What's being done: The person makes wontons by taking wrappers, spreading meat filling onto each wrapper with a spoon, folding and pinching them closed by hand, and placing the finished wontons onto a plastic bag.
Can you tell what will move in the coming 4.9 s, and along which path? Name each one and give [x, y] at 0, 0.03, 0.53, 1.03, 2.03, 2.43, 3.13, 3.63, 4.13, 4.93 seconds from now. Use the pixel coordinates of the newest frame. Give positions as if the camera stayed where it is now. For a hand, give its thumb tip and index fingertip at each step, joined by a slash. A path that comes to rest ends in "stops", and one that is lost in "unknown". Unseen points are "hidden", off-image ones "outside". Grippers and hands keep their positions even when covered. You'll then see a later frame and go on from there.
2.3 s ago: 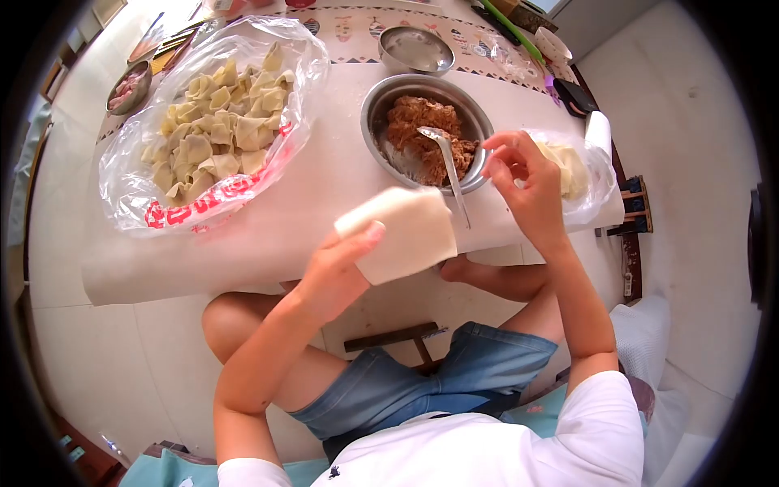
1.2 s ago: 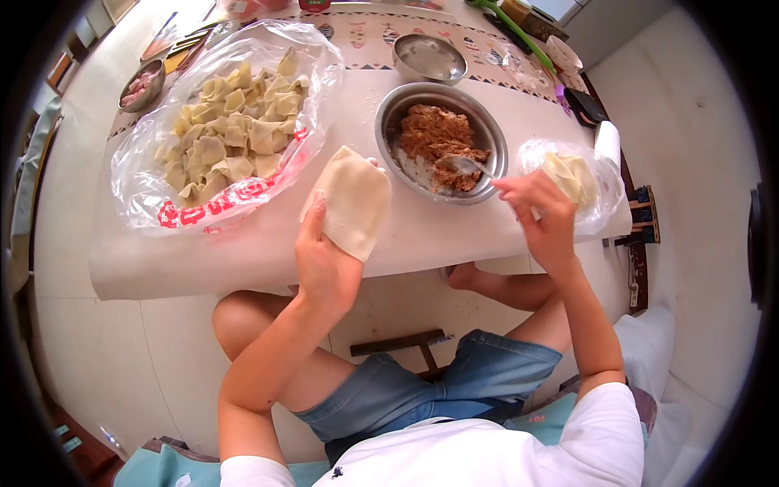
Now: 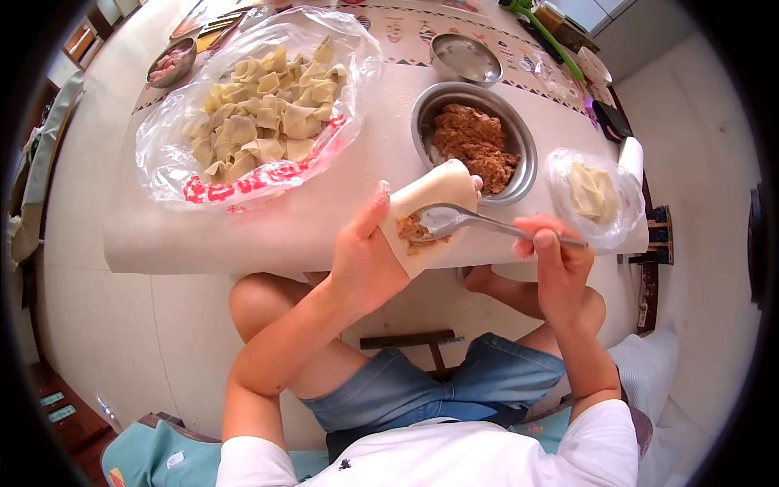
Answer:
metal spoon: [477, 220] [481, 217] [468, 241] [503, 199] [505, 190] [501, 175] stops
square wonton wrapper: [426, 217] [428, 218] [424, 227] [424, 220] [424, 222] [420, 213] [433, 209] [429, 206] [432, 205] [393, 161]
left hand: [384, 177]/[447, 176] [388, 179]/[450, 181] [390, 178]/[443, 194] [391, 183]/[438, 192] [389, 185]/[438, 191] [378, 179]/[434, 174] [427, 217]/[438, 187] [443, 222]/[449, 193] [428, 203]/[446, 185] [398, 180]/[399, 149]
right hand: [543, 231]/[520, 223] [542, 224]/[520, 219] [505, 276]/[492, 279] [572, 205]/[545, 200] [565, 189]/[540, 185] [493, 233]/[495, 192] [466, 238]/[476, 224] [473, 222]/[486, 218] [460, 257]/[451, 252] [466, 70]/[474, 69]

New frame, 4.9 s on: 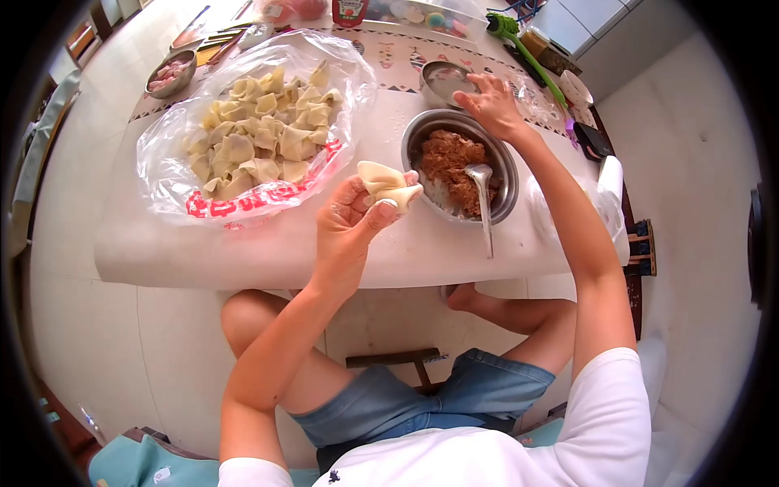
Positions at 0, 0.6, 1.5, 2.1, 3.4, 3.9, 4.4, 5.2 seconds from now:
metal spoon: [483, 200] [483, 200] [483, 200] [483, 200] [483, 200] [512, 189] [498, 203] [503, 206]
square wonton wrapper: [387, 186] [422, 220] [388, 165] hidden hidden hidden hidden hidden
square wonton wrapper: [570, 212] [570, 212] [570, 212] [566, 211] [425, 245] [386, 227] stops
left hand: [392, 204]/[392, 175] [417, 246]/[410, 202] [445, 265]/[442, 201] [452, 271]/[461, 223] [404, 221]/[437, 209] [364, 210]/[386, 190] [362, 208]/[385, 186] [367, 208]/[397, 186]
right hand: [453, 98]/[461, 97] [444, 234]/[442, 226] [418, 155]/[400, 130] [563, 196]/[566, 196] [525, 246]/[513, 230] [525, 214]/[521, 195] [513, 227]/[509, 215] [562, 204]/[537, 202]

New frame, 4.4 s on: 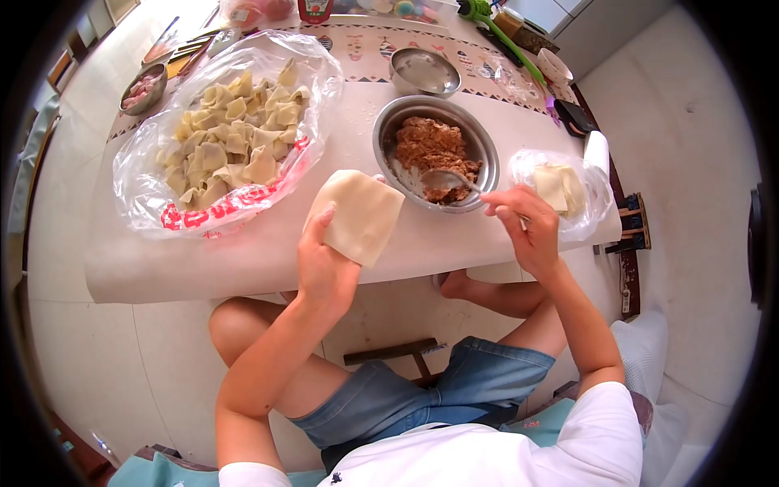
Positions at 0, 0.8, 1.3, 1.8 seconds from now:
metal spoon: [470, 185] [477, 188] [441, 213] [448, 216]
square wonton wrapper: [355, 217] [360, 217] [376, 228] [390, 237]
left hand: [332, 204]/[356, 178] [337, 203]/[368, 178] [338, 202]/[386, 195] [355, 203]/[408, 202]
right hand: [494, 209]/[488, 197] [544, 181]/[517, 182] [516, 270]/[506, 255] [523, 225]/[496, 218]

